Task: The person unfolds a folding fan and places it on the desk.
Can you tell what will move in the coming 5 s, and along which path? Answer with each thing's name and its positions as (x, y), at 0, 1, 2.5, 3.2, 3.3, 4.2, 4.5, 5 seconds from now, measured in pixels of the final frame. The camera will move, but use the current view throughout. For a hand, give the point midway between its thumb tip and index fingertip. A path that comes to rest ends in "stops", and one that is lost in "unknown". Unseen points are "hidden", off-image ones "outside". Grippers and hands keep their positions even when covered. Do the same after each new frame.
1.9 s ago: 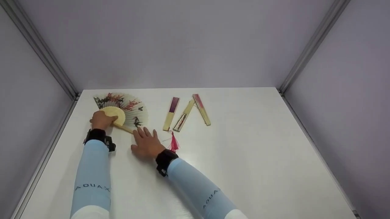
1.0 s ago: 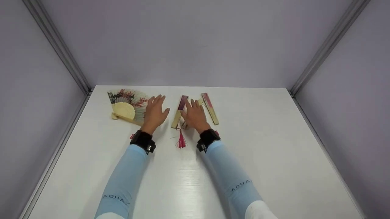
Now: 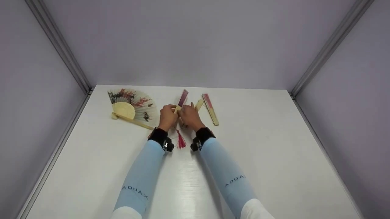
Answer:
purple folding fan with tassel: (180, 106) (194, 111) (197, 110) (196, 107) (195, 106) (193, 98) (192, 92) (192, 92)
left hand: (179, 109) (194, 117) (195, 118) (191, 117) (190, 117) (182, 111) (178, 110) (182, 110)
right hand: (182, 110) (196, 115) (199, 116) (203, 115) (203, 115) (209, 110) stops

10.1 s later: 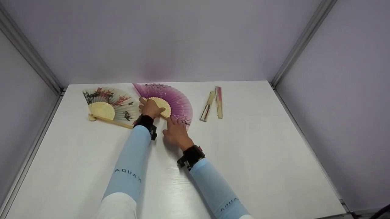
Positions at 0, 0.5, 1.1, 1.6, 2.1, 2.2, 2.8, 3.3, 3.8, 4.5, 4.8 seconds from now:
white and grey folding fan with red blossoms: (207, 106) (207, 106) (207, 106) (207, 106) (208, 106) (209, 107) (209, 122) (199, 147) (182, 157) (175, 153) (174, 150)
closed pink folding fan: (219, 102) (219, 102) (219, 102) (219, 102) (236, 102) (246, 103) (250, 105) stops
left hand: (159, 105) (160, 106) (157, 103) (179, 100) (211, 122) (211, 122) (210, 137) (184, 156) (175, 134) (171, 132) (170, 133)

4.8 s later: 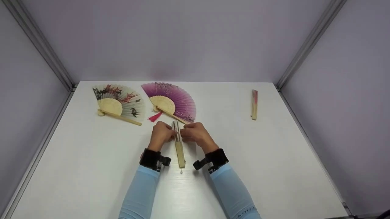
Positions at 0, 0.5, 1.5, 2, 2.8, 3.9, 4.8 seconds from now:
white and grey folding fan with red blossoms: (179, 144) (180, 135) (191, 108) (190, 109) (189, 105) (185, 91) (179, 85)
left hand: (175, 130) (180, 121) (191, 112) (190, 112) (185, 111) (170, 102) (168, 104)
right hand: (183, 128) (182, 120) (193, 112) (192, 112) (194, 112) (203, 102) (201, 103)

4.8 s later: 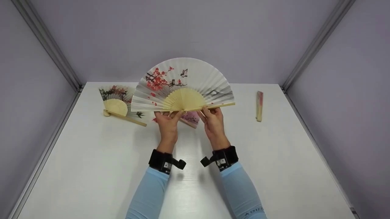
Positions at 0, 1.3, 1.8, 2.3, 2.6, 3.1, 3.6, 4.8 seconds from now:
white and grey folding fan with red blossoms: (183, 86) (219, 92) (220, 104) stops
left hand: (173, 105) (203, 90) (206, 101) (205, 102) (207, 104) (211, 108) (211, 107) (251, 131)
right hand: (206, 104) (223, 109) (223, 119) (217, 118) (216, 123) (216, 122) (216, 123) (257, 109)

